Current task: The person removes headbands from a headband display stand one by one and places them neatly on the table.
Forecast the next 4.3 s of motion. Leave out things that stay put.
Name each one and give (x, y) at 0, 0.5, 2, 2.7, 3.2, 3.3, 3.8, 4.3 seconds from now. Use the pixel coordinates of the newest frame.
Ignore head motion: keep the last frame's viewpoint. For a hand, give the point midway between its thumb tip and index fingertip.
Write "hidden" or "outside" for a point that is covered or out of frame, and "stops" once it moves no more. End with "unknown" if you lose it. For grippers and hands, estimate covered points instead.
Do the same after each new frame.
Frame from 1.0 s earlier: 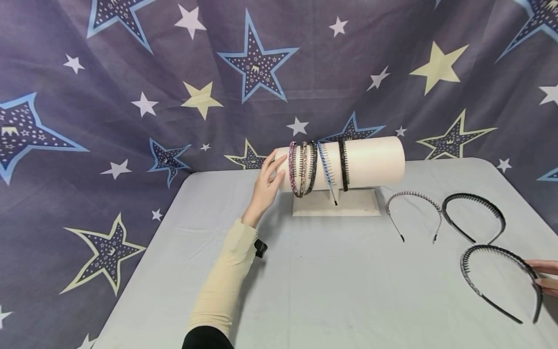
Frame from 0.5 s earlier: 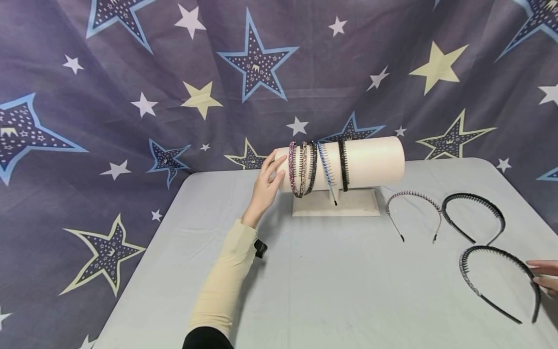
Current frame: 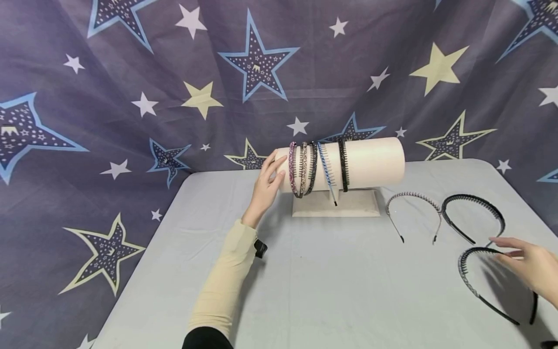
black toothed headband: (344, 164) (344, 164) (344, 164) (344, 164) (343, 163) (343, 163) (348, 162) (356, 163)
right hand: (479, 245) (431, 221) (345, 182) (336, 176) (334, 174) (334, 173) (338, 173) (347, 170)

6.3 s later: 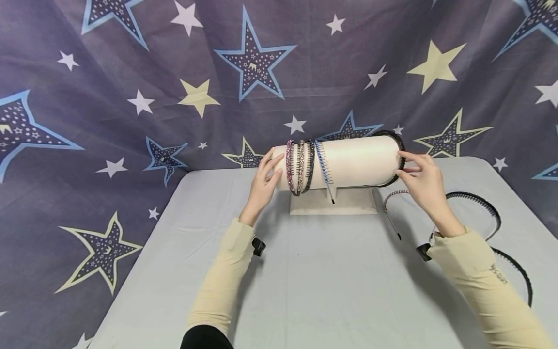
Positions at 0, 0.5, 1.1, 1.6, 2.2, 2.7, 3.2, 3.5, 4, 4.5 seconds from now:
black toothed headband: (402, 152) (406, 151) (424, 145) (439, 145) (444, 149) (441, 158) (434, 176) (432, 185) (428, 202) (423, 214)
right hand: (391, 161) (395, 160) (414, 158) (436, 161) (453, 166) (456, 175) (448, 187) (448, 196) (437, 209) (432, 221)

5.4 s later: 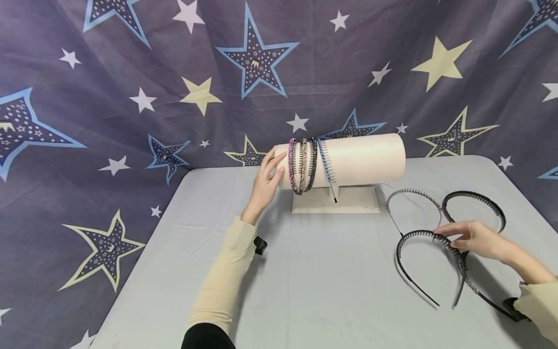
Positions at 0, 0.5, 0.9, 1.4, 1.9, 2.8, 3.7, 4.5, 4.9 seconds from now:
right hand: (434, 237) (433, 243) (433, 244) (431, 246) (432, 235) (406, 188) (396, 155) (385, 150) (386, 151)

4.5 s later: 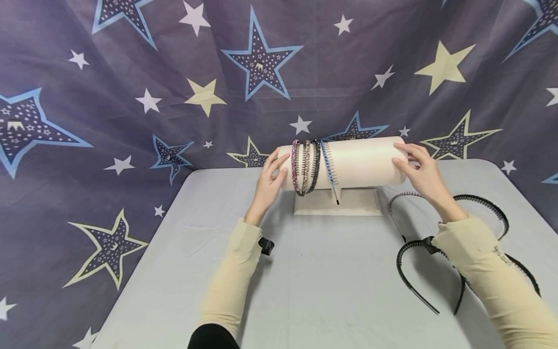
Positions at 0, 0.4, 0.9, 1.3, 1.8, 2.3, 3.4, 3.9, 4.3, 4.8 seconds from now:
purple and black toothed headband: (295, 165) (295, 165) (295, 165) (294, 162) (293, 162) (281, 163) (275, 163) (268, 160) (260, 159) (255, 160)
left hand: (282, 162) (282, 165) (289, 172) (291, 172) (287, 172) (278, 173) (270, 176) (264, 179) (254, 182) (242, 188)

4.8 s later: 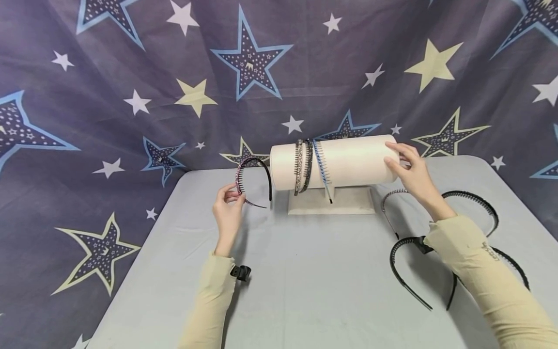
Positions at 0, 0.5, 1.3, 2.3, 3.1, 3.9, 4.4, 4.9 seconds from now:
purple and black toothed headband: (247, 161) (248, 170) (262, 194) (302, 207) (334, 210) (352, 213) stops
left hand: (235, 190) (227, 199) (236, 218) (274, 225) (304, 227) (322, 230) stops

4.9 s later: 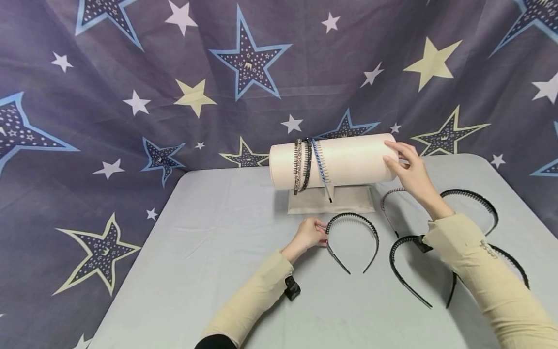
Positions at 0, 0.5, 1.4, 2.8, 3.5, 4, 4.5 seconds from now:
purple and black toothed headband: (350, 214) (349, 216) (348, 223) stops
left hand: (322, 232) (321, 234) (319, 243) (306, 207) (293, 182) stops

